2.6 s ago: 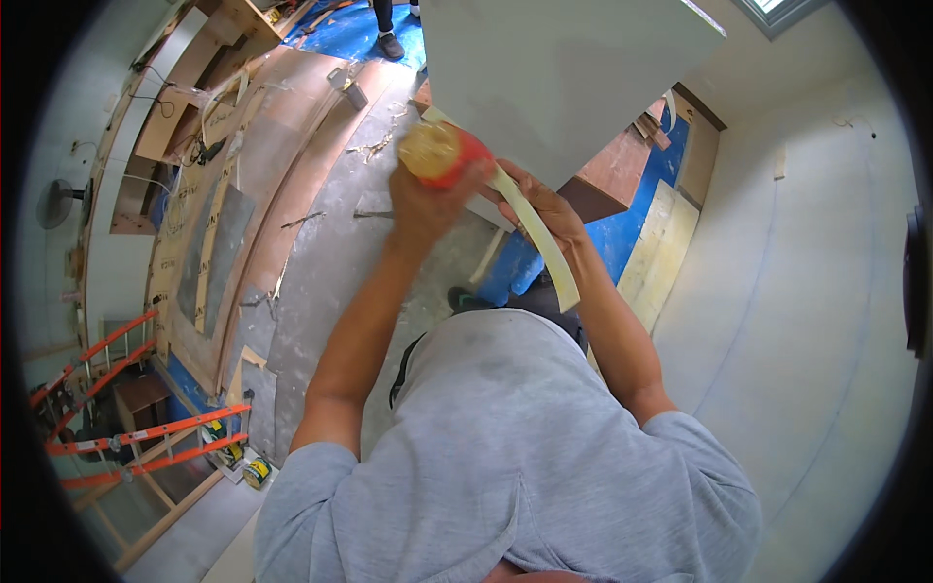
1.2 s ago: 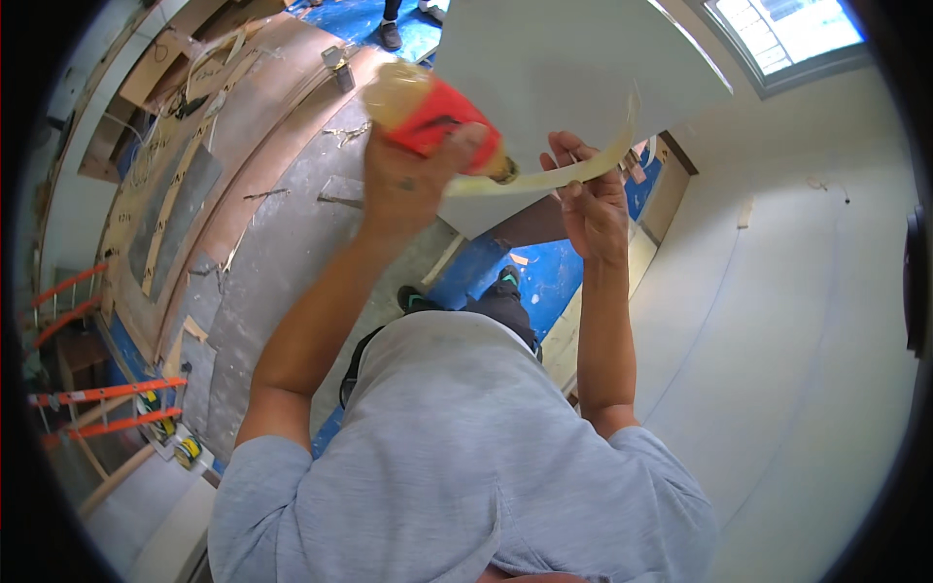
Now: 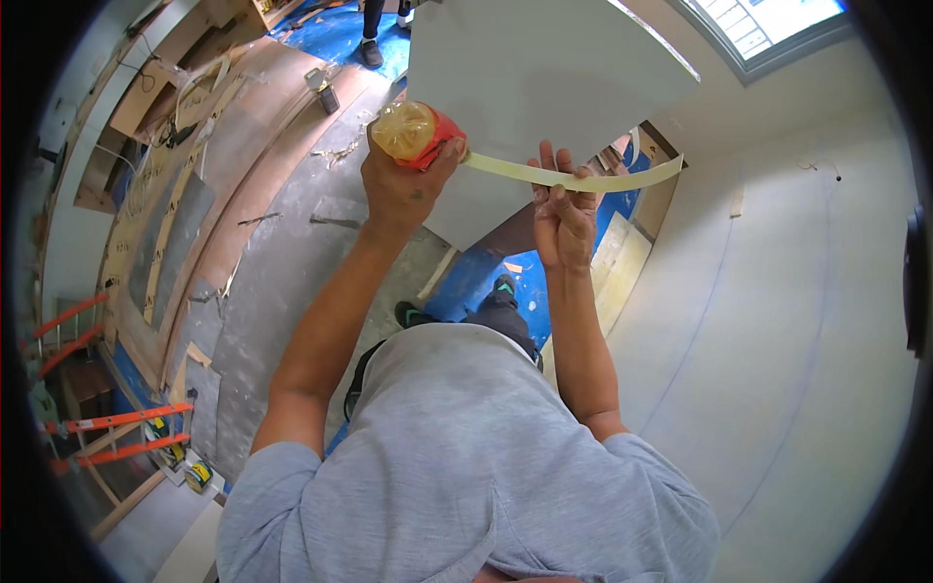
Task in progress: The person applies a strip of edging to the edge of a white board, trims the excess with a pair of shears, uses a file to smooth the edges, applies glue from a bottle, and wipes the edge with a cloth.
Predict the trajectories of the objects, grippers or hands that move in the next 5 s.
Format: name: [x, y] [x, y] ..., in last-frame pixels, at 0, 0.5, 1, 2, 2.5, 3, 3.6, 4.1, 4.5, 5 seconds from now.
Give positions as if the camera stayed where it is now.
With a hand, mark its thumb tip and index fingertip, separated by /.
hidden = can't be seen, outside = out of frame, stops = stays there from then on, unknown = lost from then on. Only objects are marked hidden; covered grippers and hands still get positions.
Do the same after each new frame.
glue bottle with red label: [417, 136] [447, 135] [495, 149] [417, 89] [352, 106] outside outside [616, 35] [518, 22] outside
short cream edging strip: [554, 179] [546, 181] [540, 184] [533, 173] [537, 176] [638, 257] [673, 174] [685, 216] [630, 133] [599, 117]
left hand: [468, 151]/[432, 122] [488, 151]/[456, 124] [529, 167]/[494, 130] [457, 103]/[411, 76] [380, 105]/[356, 95] outside outside [585, 56]/[580, 52] [489, 14]/[486, 12] [490, 0]/outside
right hand: [555, 189]/[578, 174] [544, 195]/[568, 178] [537, 200]/[552, 181] [543, 200]/[559, 181] [551, 203]/[564, 186] [640, 259]/[640, 248] [672, 181]/[666, 175] [686, 221]/[680, 217] [626, 139]/[616, 134] [594, 118]/[585, 119]

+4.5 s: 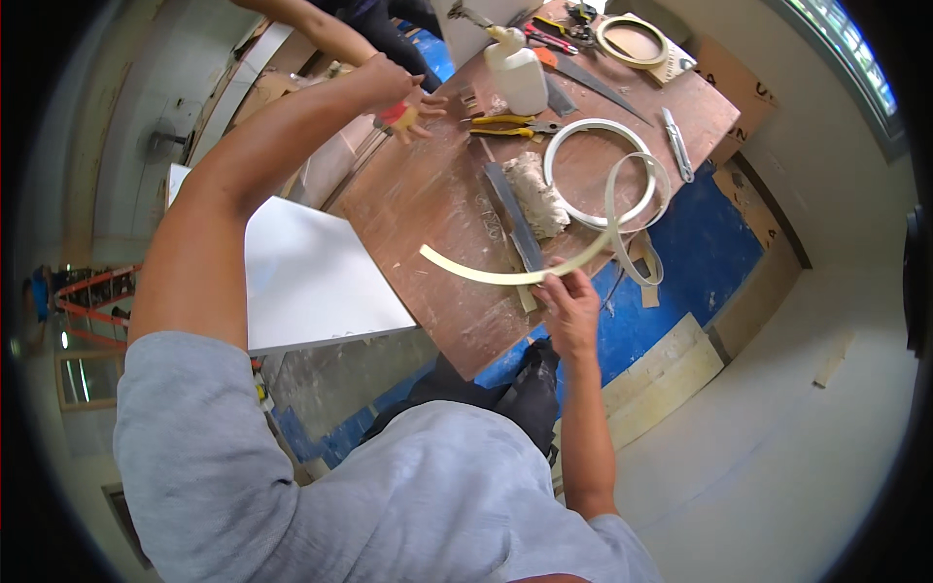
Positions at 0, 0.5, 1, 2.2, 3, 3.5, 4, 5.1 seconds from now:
glue bottle with red label: [394, 112] [356, 64] hidden hidden outside outside hidden hidden
short cream edging strip: [528, 277] [503, 240] [455, 209] [406, 207] [406, 207] hidden hidden hidden
crumpled beige cloth: [535, 197] [535, 197] [535, 197] [535, 186] [572, 338] [393, 375] [301, 400] [280, 309]
left hand: [385, 99]/[391, 94] [393, 76]/[390, 70] [481, 321]/[483, 298] [429, 390]/[430, 379] [559, 355]/[568, 330] [388, 374]/[401, 376] [299, 410]/[302, 393] [271, 306]/[274, 282]
right hand: [552, 275]/[557, 260] [524, 231]/[528, 226] [460, 202]/[459, 202] [552, 182]/[556, 179] [552, 405]/[545, 363] [394, 394]/[378, 365] [296, 405]/[294, 394] [276, 324]/[274, 303]

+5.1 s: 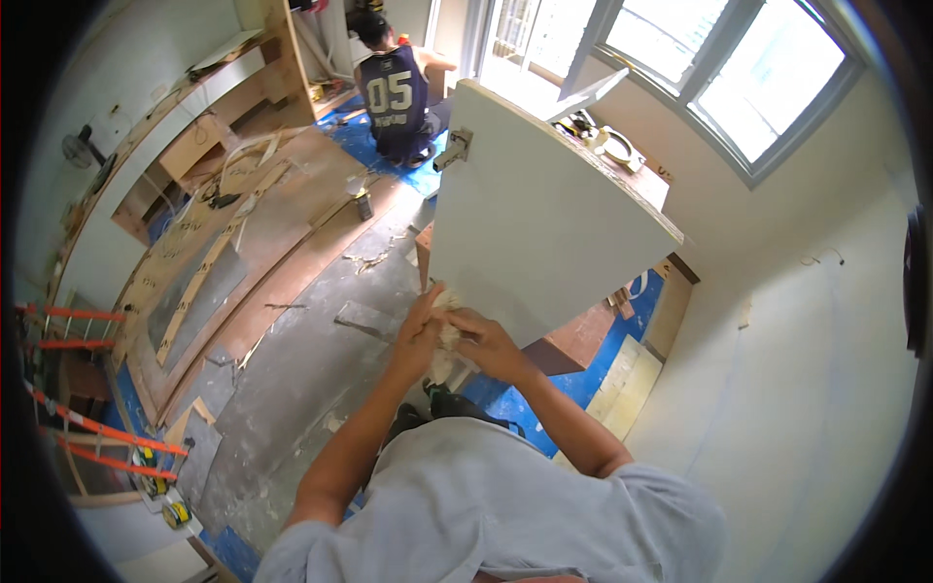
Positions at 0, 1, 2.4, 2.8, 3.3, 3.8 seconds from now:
crumpled beige cloth: [446, 326] [470, 137] [541, 191] [583, 219] [658, 273] [704, 344]
left hand: [444, 320]/[440, 292] [443, 95]/[438, 86] [527, 149]/[526, 129] [574, 179]/[567, 157] [658, 250]/[659, 224] [712, 310]/[708, 291]
right hand: [451, 342]/[440, 319] [596, 278]/[594, 245] [594, 279]/[589, 256] [593, 279]/[589, 255] [601, 281]/[593, 250] [623, 270]/[600, 240]

